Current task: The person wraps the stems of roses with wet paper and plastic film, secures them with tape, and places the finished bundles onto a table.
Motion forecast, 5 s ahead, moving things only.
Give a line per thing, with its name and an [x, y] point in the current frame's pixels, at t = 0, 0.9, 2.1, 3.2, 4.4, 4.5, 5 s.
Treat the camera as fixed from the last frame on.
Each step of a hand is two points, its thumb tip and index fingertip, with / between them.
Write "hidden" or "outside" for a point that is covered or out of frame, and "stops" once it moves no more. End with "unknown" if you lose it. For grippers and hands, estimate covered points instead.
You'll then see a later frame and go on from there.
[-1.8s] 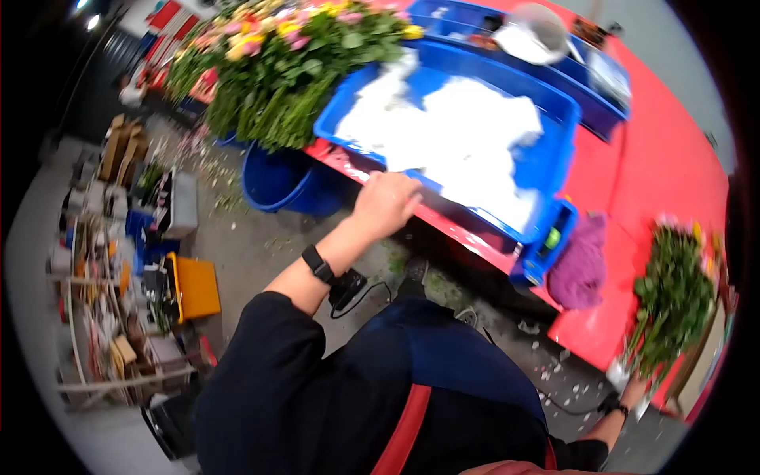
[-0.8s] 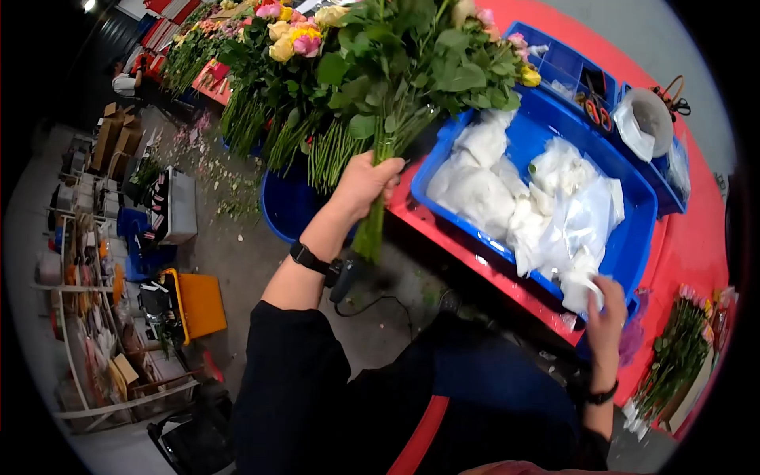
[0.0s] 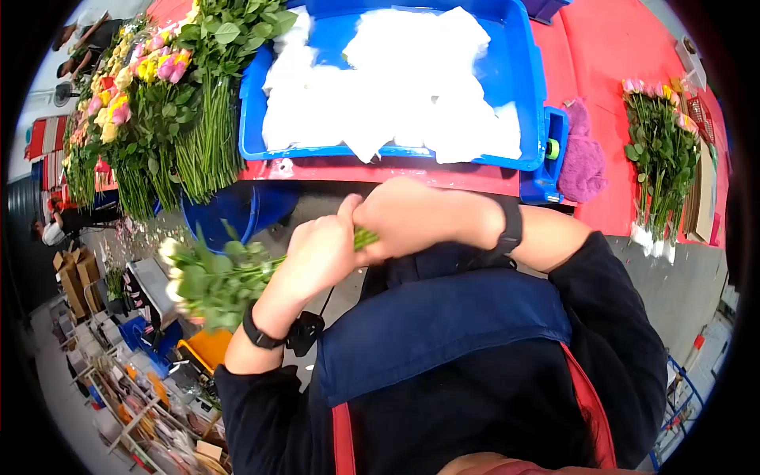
rose bunch with cream and pink blooms: [249, 273] [417, 198] [392, 215] [373, 213] [319, 215] [325, 214] [335, 205]
wet white paper sheet: [457, 137] [480, 126] [453, 113] [382, 113] [318, 105] [325, 101] [334, 91]
clear plastic film: hidden hidden hidden hidden [377, 119] [377, 130] [418, 122]
left hand: [367, 253]/[351, 206] [466, 130]/[457, 128] [444, 153]/[443, 155] [386, 119]/[412, 138] [310, 132]/[323, 127] [324, 126]/[340, 119] [337, 107]/[344, 112]
right hand: [366, 257]/[371, 230] [487, 138]/[483, 136] [452, 130]/[449, 83] [388, 116]/[370, 117] [368, 78]/[357, 85] [360, 95]/[350, 102] [425, 98]/[427, 102]

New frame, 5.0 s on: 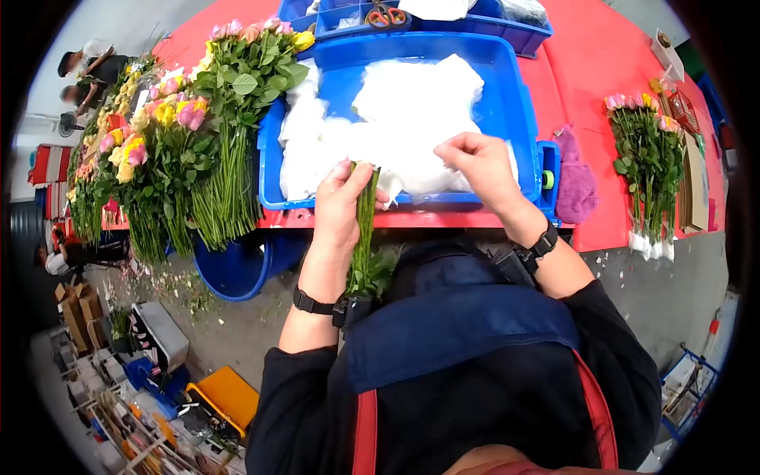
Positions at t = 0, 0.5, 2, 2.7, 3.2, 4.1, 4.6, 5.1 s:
rose bunch with cream and pink blooms: [366, 249] [364, 264] [377, 288] [467, 285] [553, 313] [533, 325] [519, 303] [611, 155]
wet white paper sheet: [362, 148] [373, 166] [408, 189] [561, 249] [601, 276] [587, 287] [598, 244] [626, 249]
clear plastic film: [433, 172] [416, 191] [413, 210] [556, 251] [598, 279] [584, 289] [594, 246] [623, 247]
left hand: [364, 162]/[369, 166] [380, 186]/[383, 187] [417, 235]/[413, 208] [538, 269]/[525, 264] [585, 301]/[571, 301] [569, 306]/[556, 300] [569, 268]/[559, 263] [640, 253]/[640, 247]
right hand: [438, 151]/[439, 154] [428, 163]/[424, 165] [425, 219]/[422, 215] [569, 229]/[569, 229] [584, 251]/[595, 232] [585, 272]/[576, 268] [595, 275]/[587, 283] [625, 258]/[630, 254]

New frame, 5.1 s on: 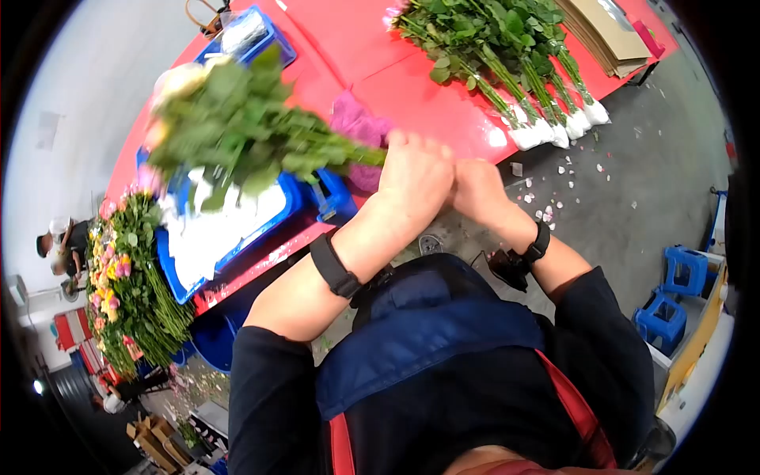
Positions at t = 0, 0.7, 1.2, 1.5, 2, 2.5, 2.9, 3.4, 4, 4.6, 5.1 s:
rose bunch with cream and pink blooms: [261, 133] [429, 66] [350, 88] stops
rose bunch with yellow and pink blooms: hidden hidden [141, 255] [132, 253] [114, 319] [180, 347] [204, 301] [216, 279] [208, 288] [211, 287] [215, 288]
wet white paper sheet: [449, 173] [541, 140] [503, 142] stops
wet white paper sheet: hidden hidden hidden hidden hidden hidden [242, 212] [229, 212] [245, 208] [222, 217] [186, 200]
clear plastic film: [443, 174] [534, 136] [497, 137] stops
left hand: [435, 173]/[434, 165] [219, 283]/[212, 279] [158, 272]/[150, 274] [146, 272]/[143, 275] [131, 317]/[133, 308] [221, 318]/[219, 306] [212, 262]/[217, 266] [219, 228]/[218, 230] [207, 250]/[203, 251] [214, 232]/[220, 230] [220, 231]/[224, 234]
right hand: [441, 190]/[448, 179] [475, 129]/[487, 108] [263, 217]/[252, 200] [217, 262]/[208, 251] [180, 331]/[182, 320] [204, 313]/[199, 302] [228, 210]/[232, 207] [233, 203]/[232, 203] [240, 210]/[245, 205] [216, 221]/[219, 218] [187, 193]/[181, 185]

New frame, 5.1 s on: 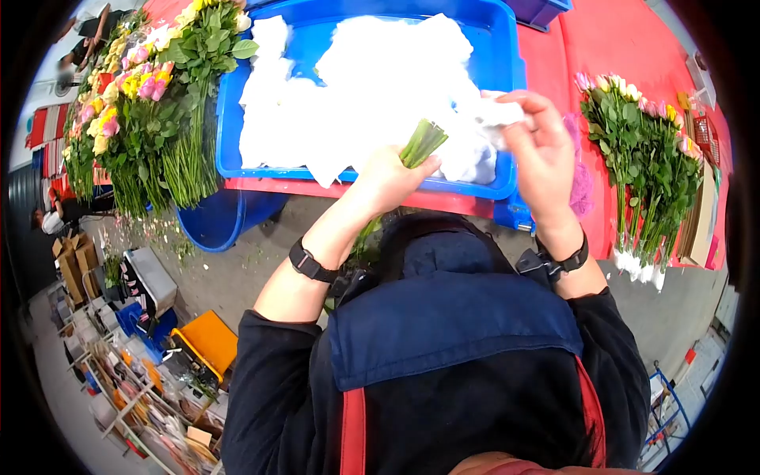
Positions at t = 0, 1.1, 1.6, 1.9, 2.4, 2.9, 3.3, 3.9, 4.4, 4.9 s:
rose bunch with yellow and pink blooms: [370, 232] [308, 251] [316, 243] [323, 246] [343, 247] [355, 233] [354, 221] [268, 240] [252, 248] [267, 250]
wet white paper sheet: [487, 125] [324, 152] [362, 149] [381, 141] [360, 144] [374, 143] [375, 133] [272, 135] [256, 152] [264, 151]
left hand: [433, 166]/[426, 168] [315, 164]/[335, 179] [346, 161]/[354, 174] [353, 156]/[361, 174] [363, 148]/[386, 171] [368, 142]/[397, 166] [362, 137]/[387, 157] [269, 145]/[284, 151] [252, 161]/[268, 168] [261, 160]/[284, 161]
right hand: [502, 122]/[499, 99] [376, 156]/[382, 158] [409, 156]/[411, 148] [441, 128]/[431, 119] [375, 159]/[377, 108] [372, 164]/[366, 153] [363, 152]/[352, 143] [328, 136]/[335, 121] [323, 133]/[327, 132] [333, 137]/[335, 134]

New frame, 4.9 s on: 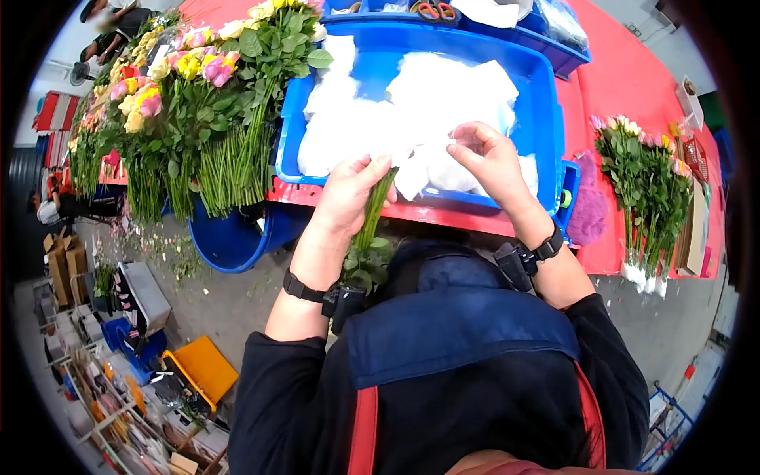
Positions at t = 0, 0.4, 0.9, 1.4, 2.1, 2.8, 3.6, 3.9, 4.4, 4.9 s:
rose bunch with yellow and pink blooms: [368, 249] [383, 259] [382, 260] [313, 267] [378, 257] [457, 283] [533, 337] [502, 309] [474, 336] [494, 324]
wet white paper sheet: [382, 148] [415, 163] [418, 159] [401, 159] [428, 149] [536, 233] [588, 293] [580, 258] [560, 306] [599, 280]
clear plastic film: [442, 160] [451, 167] [452, 184] [406, 174] [420, 187] [532, 237] [584, 297] [575, 261] [557, 306] [594, 281]
left hand: [384, 155]/[398, 162] [419, 173]/[430, 179] [426, 176]/[426, 181] [408, 185]/[403, 172] [418, 194]/[421, 187] [535, 265]/[524, 252] [579, 323]/[569, 327] [566, 287]/[555, 288] [549, 318]/[543, 307] [582, 303]/[575, 297]
right hand: [452, 147]/[453, 144] [465, 155]/[464, 149] [467, 142]/[464, 130] [430, 207]/[421, 205] [393, 246]/[401, 238] [554, 260]/[549, 258] [591, 278]/[597, 265] [555, 270]/[556, 263] [589, 306]/[581, 309] [596, 319]/[588, 326]

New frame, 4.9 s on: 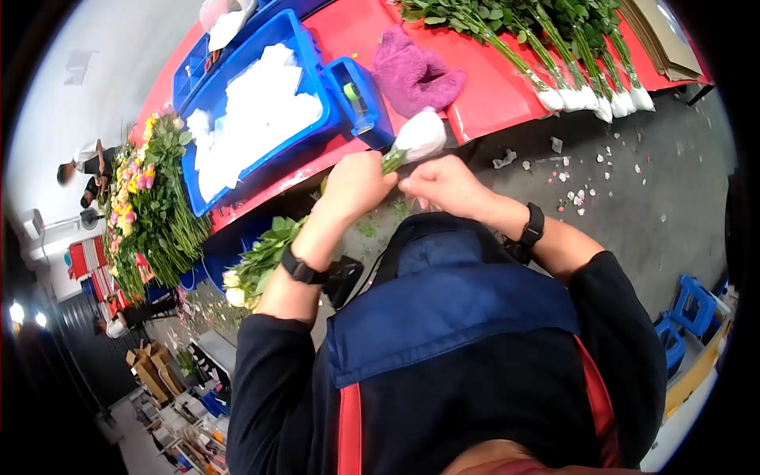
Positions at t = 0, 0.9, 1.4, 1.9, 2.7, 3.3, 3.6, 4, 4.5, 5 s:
rose bunch with cream and pink blooms: [475, 21] [475, 21] [460, 27] [462, 20] outside outside outside outside stops
rose bunch with yellow and pink blooms: [285, 243] outside [497, 1] outside outside outside outside stops
wrapped bundle of pink and yellow roses: [517, 21] [517, 21] [517, 21] [512, 6] outside outside outside stops
wrapped bundle of pink roses: [549, 24] [549, 24] [563, 31] [533, 7] outside outside outside stops
bunch of wrapped cream rose bundles: [594, 21] [594, 21] [594, 21] [594, 21] [594, 21] [594, 21] [594, 21] [594, 21] [567, 18] [571, 3]
wet white paper sheet: [550, 100] [561, 103] [567, 105] [561, 111] outside outside outside stops
wet white paper sheet: [420, 134] [576, 99] [574, 89] [572, 100] outside outside outside stops
clear plastic film: [545, 94] [555, 97] [560, 99] [556, 103] outside outside outside stops
clear plastic film: [414, 140] [561, 86] [570, 84] [567, 93] outside outside stops
left hand: [390, 176]/[378, 175] [510, 70]/[500, 70] [535, 39]/[528, 43] [536, 39]/[527, 35] outside outside outside [552, 6]/[551, 12] [593, 45]/[593, 49] [607, 36]/[604, 31]
right hand: [404, 185]/[410, 198] [545, 78]/[549, 66] [582, 67]/[593, 61] [554, 64]/[554, 43] outside outside outside [646, 56]/[649, 57] [626, 57]/[625, 50] [617, 43]/[614, 28]

